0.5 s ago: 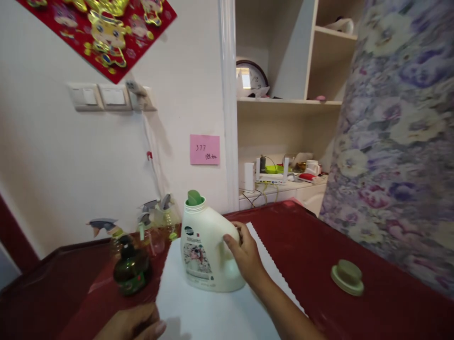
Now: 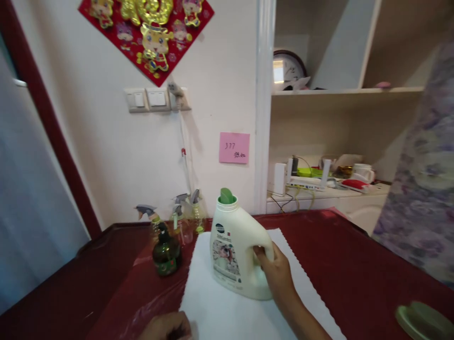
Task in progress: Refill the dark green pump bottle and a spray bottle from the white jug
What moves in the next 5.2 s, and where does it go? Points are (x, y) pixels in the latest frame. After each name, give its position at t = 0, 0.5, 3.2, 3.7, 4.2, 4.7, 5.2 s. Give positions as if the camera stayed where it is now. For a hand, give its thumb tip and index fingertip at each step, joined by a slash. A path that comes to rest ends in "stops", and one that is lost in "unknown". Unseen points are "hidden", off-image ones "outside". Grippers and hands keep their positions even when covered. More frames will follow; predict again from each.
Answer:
dark green bottle: (167, 256) (167, 256) (198, 323) (195, 319) (195, 317) (197, 319) (198, 321)
black pump head with tube: (162, 231) (162, 231) hidden (321, 331) outside hidden hidden

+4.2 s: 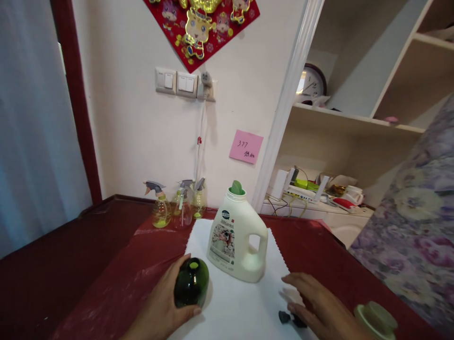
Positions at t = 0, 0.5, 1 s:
left hand: (193, 303)/(188, 257) (188, 310)/(186, 259) (191, 317)/(190, 261)
right hand: (290, 302)/(279, 282) (256, 232)/(256, 223) (252, 216)/(257, 217)

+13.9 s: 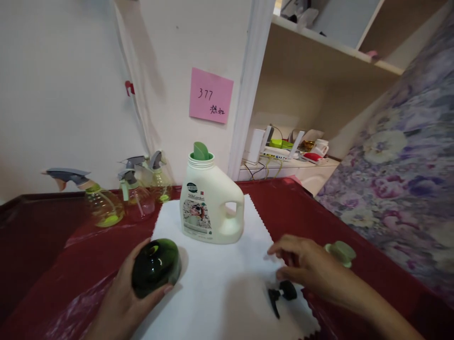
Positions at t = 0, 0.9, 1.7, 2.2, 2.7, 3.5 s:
dark green bottle: (156, 267) (161, 270) (160, 275) (160, 275) (158, 277) (161, 274)
black pump head with tube: (283, 294) (214, 230) (147, 254) (141, 258) (146, 256) (149, 251)
left hand: (167, 273)/(147, 240) (166, 289)/(150, 247) (174, 299)/(155, 247) (174, 297)/(155, 247) (168, 293)/(157, 248) (170, 294)/(154, 249)
right hand: (279, 269)/(267, 256) (202, 243)/(205, 209) (148, 263)/(149, 250) (151, 266)/(142, 250) (152, 264)/(153, 254) (156, 264)/(156, 249)

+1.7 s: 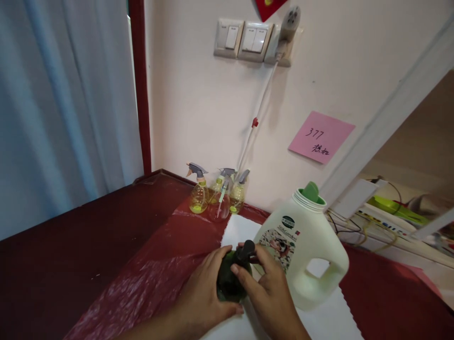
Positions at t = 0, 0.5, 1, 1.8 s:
left hand: (239, 313)/(232, 248) (240, 311)/(233, 248) (238, 303)/(235, 250) (236, 305)/(232, 249)

